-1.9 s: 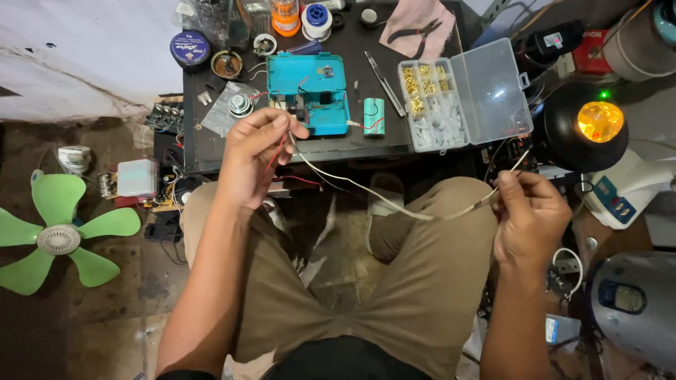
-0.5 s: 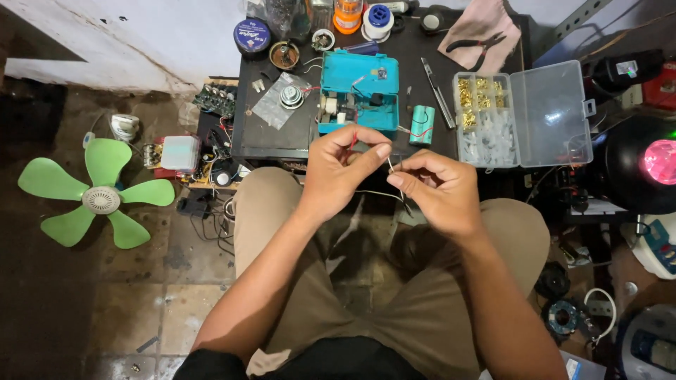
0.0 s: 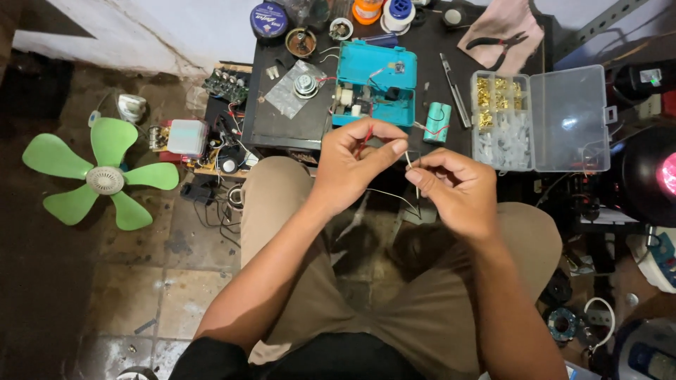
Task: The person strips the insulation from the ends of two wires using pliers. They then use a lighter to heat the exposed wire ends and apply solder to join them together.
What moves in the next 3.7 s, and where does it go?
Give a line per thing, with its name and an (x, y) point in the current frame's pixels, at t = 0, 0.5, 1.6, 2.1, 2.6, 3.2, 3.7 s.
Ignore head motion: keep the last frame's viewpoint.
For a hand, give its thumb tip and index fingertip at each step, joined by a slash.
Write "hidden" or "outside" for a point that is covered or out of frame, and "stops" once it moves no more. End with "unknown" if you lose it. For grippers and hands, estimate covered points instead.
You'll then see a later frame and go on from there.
white cable: (418, 209) (418, 204) (425, 188) (444, 181) (459, 175) (442, 183) (428, 189)
long red wire: (368, 135) (357, 131) (157, 155) (34, 144) (119, 128) (215, 146) (223, 149)
left hand: (402, 144)/(404, 132) (364, 119)/(399, 123) outside/(22, 89) outside (25, 86)/(63, 89) (208, 151)/(198, 145) (226, 164)/(219, 161)
right hand: (412, 169)/(414, 170) (415, 167)/(419, 166) (534, 140)/(536, 145) unknown

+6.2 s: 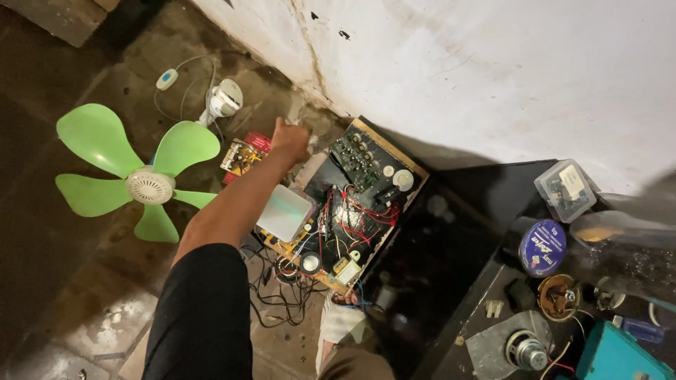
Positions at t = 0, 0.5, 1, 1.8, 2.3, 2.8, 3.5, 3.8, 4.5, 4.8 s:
short red wire: hidden hidden (288, 75) outside outside outside hidden hidden outside outside
left hand: (305, 151)/(302, 144) (304, 145)/(300, 149) (292, 166)/(294, 172) outside outside outside outside outside outside outside

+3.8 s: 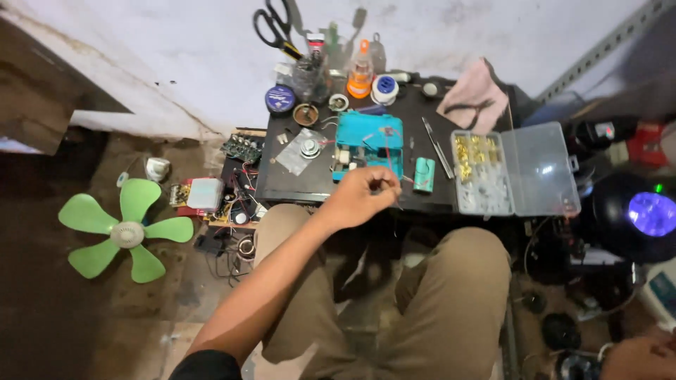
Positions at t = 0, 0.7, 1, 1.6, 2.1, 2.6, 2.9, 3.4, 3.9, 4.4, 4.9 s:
short red wire: hidden (400, 178) (404, 187) (411, 188) (411, 163) (407, 164) (393, 190) (378, 192) (325, 173) (285, 157) (285, 157)
thin black wire: hidden hidden hidden hidden (410, 202) (408, 196) (402, 194) (381, 173) (329, 151) (287, 133) (254, 119)
left hand: (399, 190)/(392, 197) (400, 188)/(402, 188) (404, 195)/(403, 200) (409, 209)/(403, 214) (399, 209)/(397, 220) (380, 167)/(381, 155) (382, 160)/(382, 150) (376, 154)/(378, 152) (269, 88)/(270, 88) (265, 123)/(260, 123) (263, 121)/(261, 122)
right hand: (651, 329)/(648, 322) (401, 153)/(398, 146) (401, 161)/(402, 148) (407, 177)/(408, 171) (411, 165)/(414, 173) (407, 171)/(405, 175) (393, 179)/(393, 183) (385, 187)/(384, 184) (399, 190)/(405, 189) (398, 188)/(402, 181) (401, 188)/(406, 183)

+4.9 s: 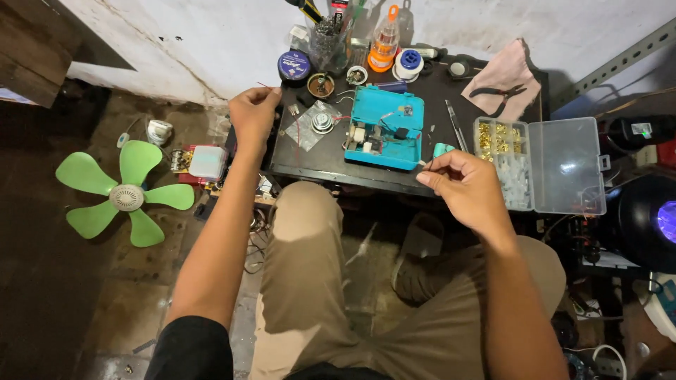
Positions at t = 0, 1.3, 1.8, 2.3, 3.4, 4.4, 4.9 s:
short red wire: (297, 129) hidden (338, 132) (407, 146) (409, 168) (391, 147) (386, 156)
thin black wire: (266, 88) (199, 79) hidden hidden (415, 155) (389, 121) (388, 120)
thin black wire: (431, 179) hidden hidden hidden (321, 144) stops
black and red pliers: (503, 94) (503, 94) (503, 94) (503, 94) (503, 94) (514, 82) (520, 75)
left hand: (276, 91)/(274, 92) (220, 80)/(222, 84) (296, 82)/(298, 83) (392, 120)/(403, 117) (414, 149)/(426, 161) (394, 131)/(407, 146) (393, 130)/(406, 141)
right hand: (422, 176)/(428, 170) (303, 122)/(302, 118) (343, 134)/(335, 117) (419, 154)/(414, 150) (419, 144)/(415, 135) (499, 102)/(518, 100) (517, 81)/(518, 92)

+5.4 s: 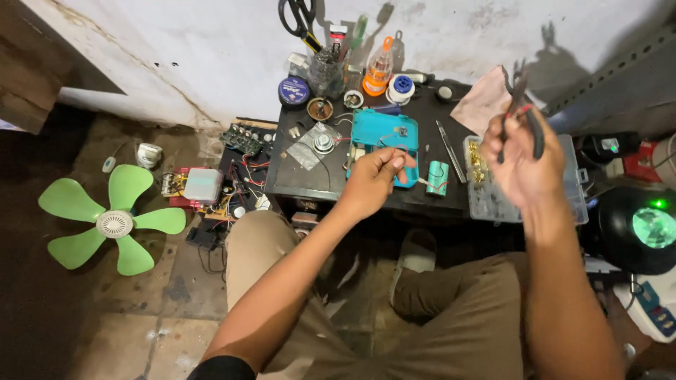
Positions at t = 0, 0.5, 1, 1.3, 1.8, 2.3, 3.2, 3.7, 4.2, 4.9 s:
short red wire: (407, 169) (393, 150) (394, 156) (395, 158) hidden hidden (411, 173) (413, 177) (389, 160) hidden
thin black wire: hidden hidden hidden hidden hidden hidden hidden (417, 176) (408, 165) hidden
black and red pliers: (519, 108) (421, 167) (418, 175) (419, 172) (422, 166) (423, 164) (457, 157) (435, 154) (422, 138) (325, 156)
left hand: (400, 159)/(412, 167) (386, 149)/(397, 154) (393, 152)/(397, 154) (390, 160)/(399, 157) (391, 167)/(404, 163) (395, 165)/(405, 168) (404, 161)/(415, 169) (406, 182)/(416, 191) (378, 167)/(385, 176) (281, 164)/(279, 166)
right hand: (506, 121)/(511, 119) (426, 185)/(407, 167) (421, 182)/(402, 175) (421, 179)/(402, 170) (422, 174)/(408, 170) (424, 168)/(411, 173) (436, 165)/(440, 155) (418, 165)/(425, 152) (408, 143)/(415, 133) (328, 167)/(333, 159)

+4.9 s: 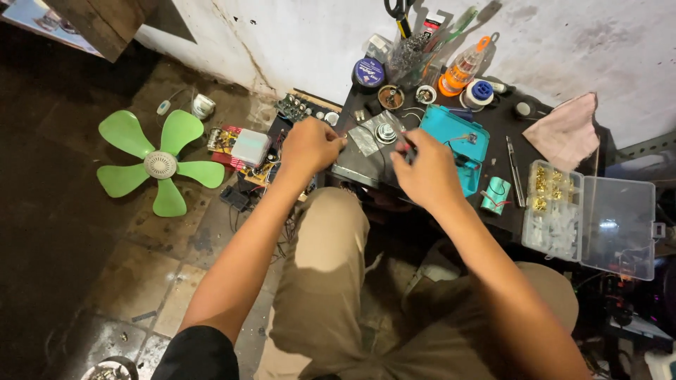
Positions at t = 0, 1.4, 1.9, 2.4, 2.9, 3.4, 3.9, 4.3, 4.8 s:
thin black wire: hidden hidden (439, 152) (446, 154) (443, 148) (435, 138) (428, 137) (445, 144) (426, 175)
black and red pliers: (406, 146) (447, 88) (475, 114) (483, 121) (480, 122) (472, 116) (466, 112) (492, 109) (453, 139)
left hand: (344, 144)/(341, 146) (279, 109)/(295, 115) (354, 124)/(365, 127) (353, 112)/(356, 107) (363, 120)/(361, 129) (276, 96)/(283, 99) (279, 125)/(282, 121) (323, 85)/(333, 82) (377, 124)/(374, 120)
right hand: (394, 158)/(401, 151) (425, 101)/(434, 94) (444, 125)/(456, 118) (452, 132)/(464, 122) (449, 133)/(461, 122) (443, 127)/(454, 122) (436, 126)/(449, 116) (458, 118)/(472, 112) (429, 157)/(437, 143)

